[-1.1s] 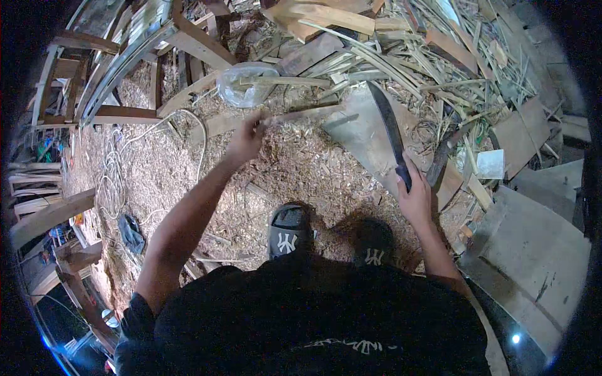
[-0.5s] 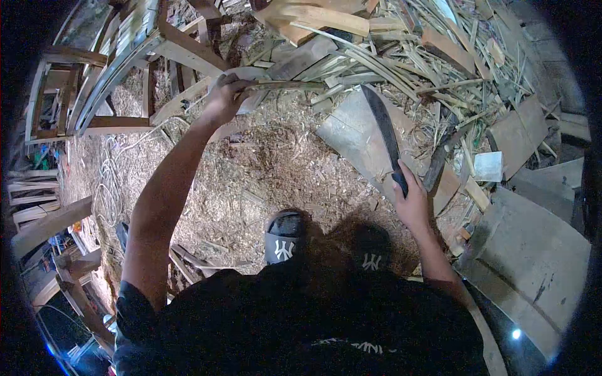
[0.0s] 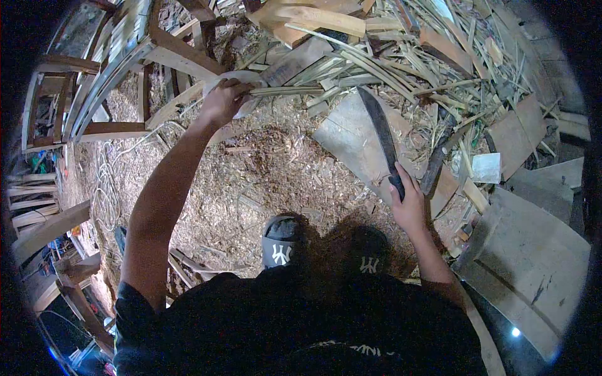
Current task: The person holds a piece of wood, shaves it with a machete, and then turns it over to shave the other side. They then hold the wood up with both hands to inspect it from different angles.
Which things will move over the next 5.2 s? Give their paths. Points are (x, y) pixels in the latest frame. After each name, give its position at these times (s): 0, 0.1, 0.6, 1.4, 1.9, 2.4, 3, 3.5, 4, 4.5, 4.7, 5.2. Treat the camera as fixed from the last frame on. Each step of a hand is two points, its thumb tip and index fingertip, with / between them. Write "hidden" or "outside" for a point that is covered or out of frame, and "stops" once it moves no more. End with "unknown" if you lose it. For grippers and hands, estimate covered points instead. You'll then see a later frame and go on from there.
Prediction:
mottled brown bamboo strip: (279, 89) (279, 89) (278, 87) (355, 136) (351, 135) (351, 146) (350, 142) (353, 137) (354, 139) stops
pale yellow bamboo strip: (279, 93) (279, 93) (278, 93) (354, 145) (351, 141) (356, 135) (355, 132) (358, 134) (356, 142) (355, 150) stops
left hand: (246, 96)/(250, 86) (248, 95)/(252, 86) (244, 90)/(241, 91) (303, 127)/(308, 125) (297, 123)/(307, 115) (290, 116)/(302, 114) (283, 111)/(293, 110) (288, 118)/(296, 115) (291, 122)/(296, 120) (292, 128)/(296, 125) (292, 126)/(297, 125) (292, 124)/(298, 120)
right hand: (395, 184)/(400, 160) (395, 185)/(399, 160) (393, 184)/(399, 160) (399, 144)/(398, 131) (410, 145)/(405, 135) (414, 148)/(410, 136) (396, 163)/(408, 127) (407, 151)/(406, 139) (411, 151)/(408, 139) stops

